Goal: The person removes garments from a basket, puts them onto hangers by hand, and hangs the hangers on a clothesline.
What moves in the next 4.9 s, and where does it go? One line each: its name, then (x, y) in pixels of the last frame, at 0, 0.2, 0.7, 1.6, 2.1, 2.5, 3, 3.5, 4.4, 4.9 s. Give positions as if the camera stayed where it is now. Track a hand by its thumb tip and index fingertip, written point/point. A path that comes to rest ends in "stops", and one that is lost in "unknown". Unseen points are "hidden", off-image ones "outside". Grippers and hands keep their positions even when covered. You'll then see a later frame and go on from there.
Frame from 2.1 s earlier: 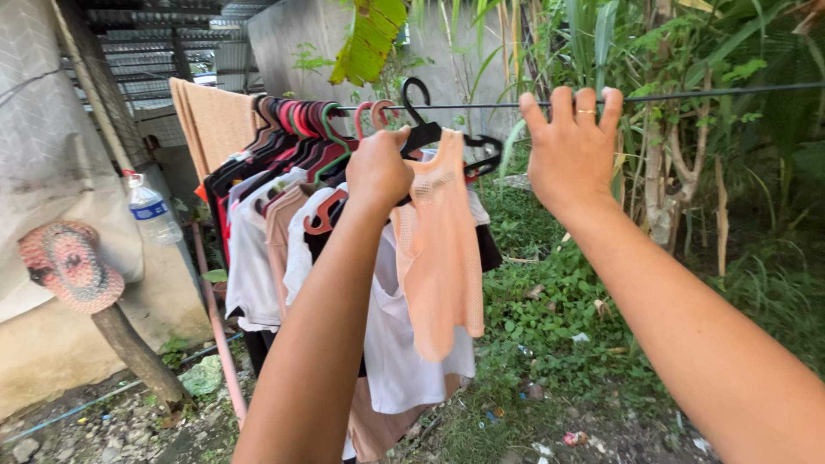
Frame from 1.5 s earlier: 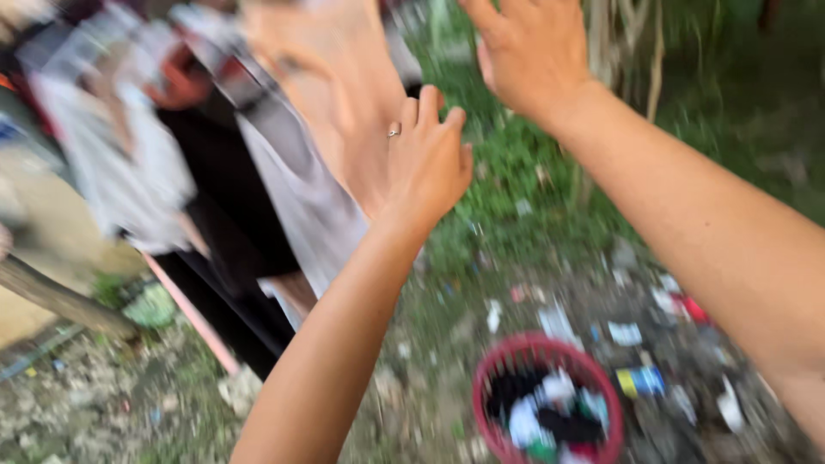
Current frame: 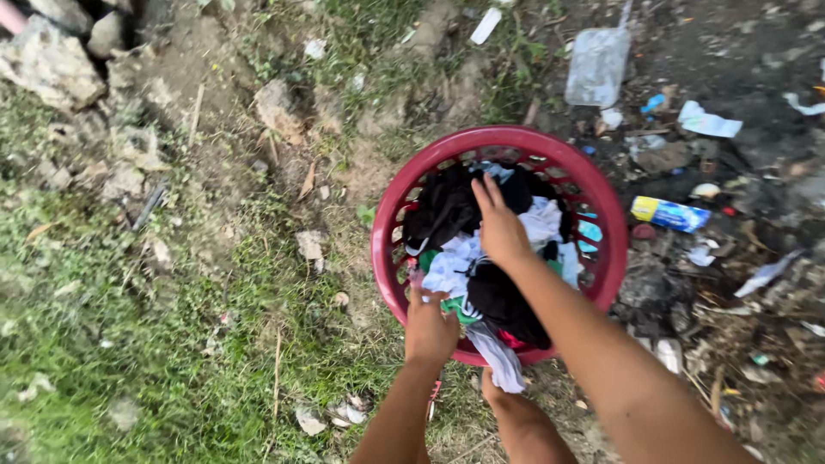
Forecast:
black shorts: (518, 188) (513, 188) (505, 218) (687, 347) hidden hidden hidden hidden hidden hidden
left hand: (453, 315)/(445, 295) (446, 317)/(438, 301) (451, 302)/(441, 291) (522, 322)/(529, 283) unknown
right hand: (483, 218)/(479, 179) (493, 228)/(490, 213) (561, 213)/(562, 228) outside unknown

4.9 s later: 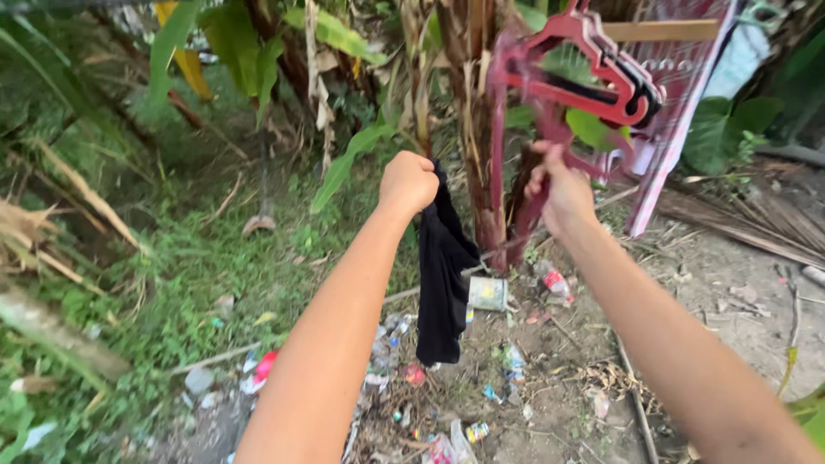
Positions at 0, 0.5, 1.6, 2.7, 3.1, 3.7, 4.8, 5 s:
black shorts: (443, 271) (434, 328) (438, 374) hidden hidden hidden hidden hidden
dark red plastic hanger: (541, 135) (454, 209) (401, 304) hidden hidden hidden hidden hidden
left hand: (425, 178)/(434, 175) (390, 221)/(391, 235) (393, 331)/(372, 339) unknown
right hand: (542, 151)/(529, 155) (484, 219)/(464, 217) (408, 305)/(396, 302) unknown

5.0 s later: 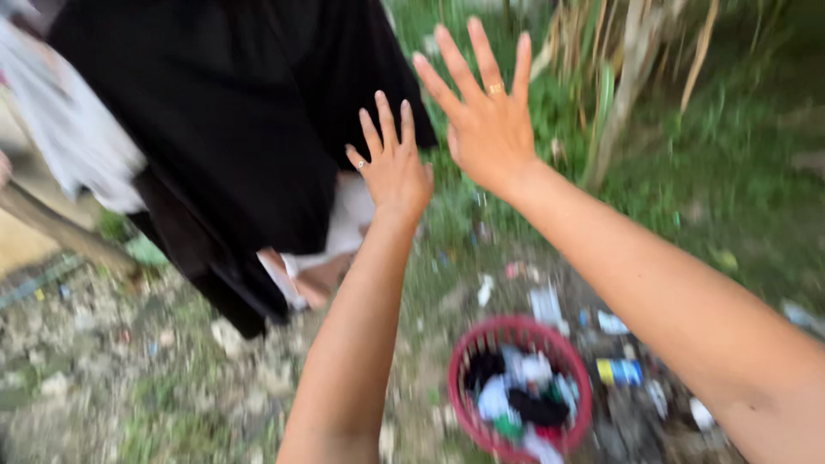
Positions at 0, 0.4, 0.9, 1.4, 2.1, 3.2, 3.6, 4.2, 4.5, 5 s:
brownish-black garment: (483, 369) (483, 369) (483, 369) (482, 333) (540, 357) (517, 353) stops
small light blue garment: hidden hidden (505, 339) (505, 339) (505, 339) (536, 336) (543, 343) stops
pale blue-white garment: (496, 398) (496, 398) (496, 398) (496, 398) (491, 375) (512, 391) stops
left hand: (427, 172)/(403, 104) (454, 342)/(438, 306) (502, 387)/(477, 361) (500, 397)/(478, 380) (499, 371)/(479, 360) (495, 368)/(486, 359) (495, 347)/(491, 339) (498, 362)/(491, 348) (497, 356)/(495, 346) (498, 363)/(497, 366)
right hand: (455, 117)/(419, 61) (571, 377)/(549, 336) (550, 395)/(543, 366) (487, 356)/(477, 345) (561, 381)/(560, 377) (528, 365)/(531, 360) (532, 369)/(541, 371) (523, 365)/(531, 361) stops

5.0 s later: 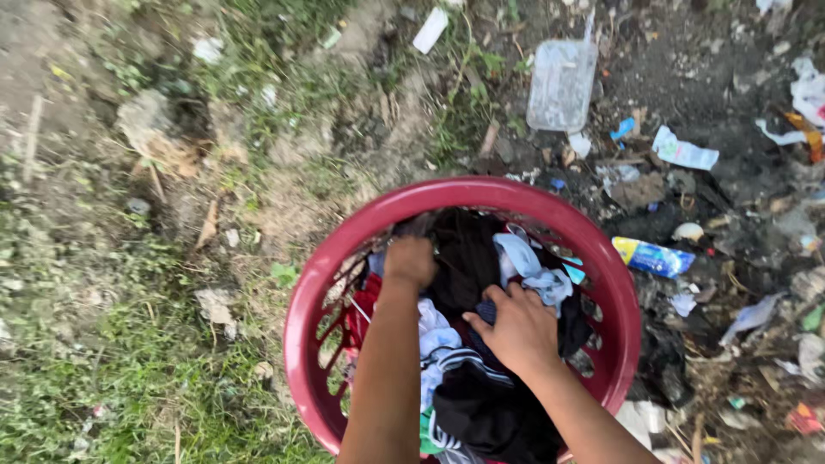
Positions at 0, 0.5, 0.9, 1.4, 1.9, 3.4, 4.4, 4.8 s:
brown-gray mottled garment: (415, 228) (394, 249) (378, 265) (409, 288) (449, 412) hidden hidden hidden
brownish-black garment: (464, 258) (465, 250) (425, 278) (425, 278) hidden hidden hidden hidden
navy blue garment: (486, 313) (502, 315) (516, 317) hidden hidden hidden hidden hidden
left hand: (426, 253)/(424, 254) (461, 319)/(456, 304) (472, 338)/(461, 304) (456, 352)/(452, 324) (461, 463)/(330, 364) unknown
right hand: (466, 318)/(490, 298) (427, 271)/(419, 256) (390, 252)/(383, 235) (428, 307)/(440, 308) outside unknown

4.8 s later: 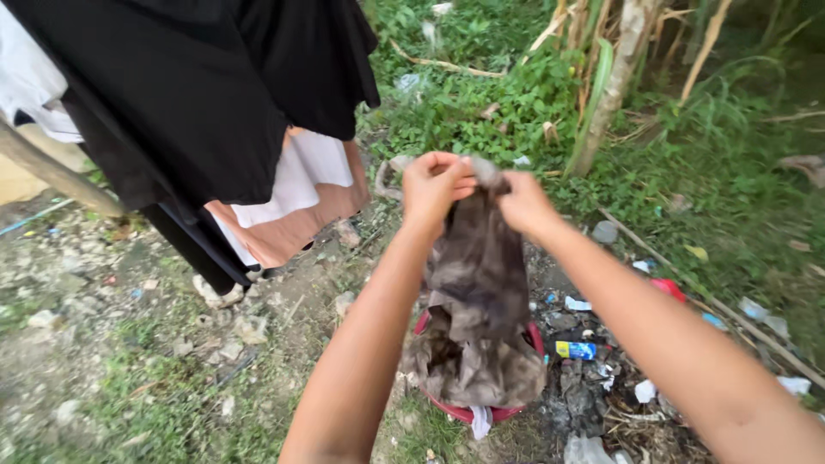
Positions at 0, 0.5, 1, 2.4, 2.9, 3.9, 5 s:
brown-gray mottled garment: (474, 290) (495, 236) (494, 279) (454, 296) (465, 302) (483, 290) (478, 304)
left hand: (463, 159)/(458, 162) (427, 242)/(427, 238) (449, 192)/(458, 199) (439, 265)/(433, 262) (458, 301)/(445, 296) (479, 282)/(468, 280) (468, 292)/(475, 294)
right hand: (488, 191)/(481, 184) (507, 123)/(497, 130) (513, 209)/(513, 206) (475, 256)/(474, 257) (494, 275)/(493, 267) (510, 272)/(516, 260) (487, 315)/(486, 293)

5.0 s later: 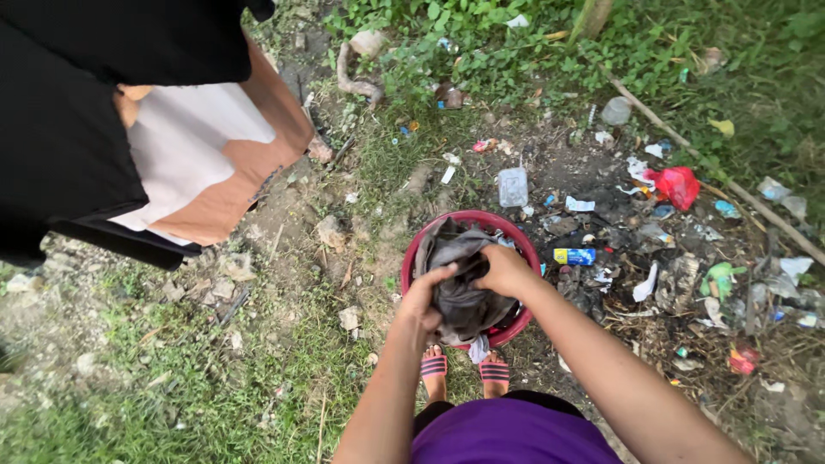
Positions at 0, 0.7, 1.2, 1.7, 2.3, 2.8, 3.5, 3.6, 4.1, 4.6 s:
brown-gray mottled garment: (464, 277) (459, 301) (453, 295) (465, 300) (447, 302) (463, 296) (455, 290) (452, 292) (454, 287) (458, 262)
left hand: (449, 271)/(460, 265) (454, 286)/(458, 288) (437, 273)/(441, 268) (469, 293)/(458, 287) (428, 273)/(434, 268) (474, 291)/(465, 275) (462, 294)/(461, 263) (452, 293)/(456, 268) (452, 262)/(447, 253) (409, 230)/(395, 246)
right hand: (476, 286)/(474, 256) (473, 305)/(474, 303) (472, 283)/(467, 275) (481, 258)/(476, 257) (461, 285)/(460, 279) (488, 272)/(488, 266) (473, 259)/(456, 255) (464, 262)/(449, 262) (474, 257)/(464, 255) (546, 173)/(557, 158)

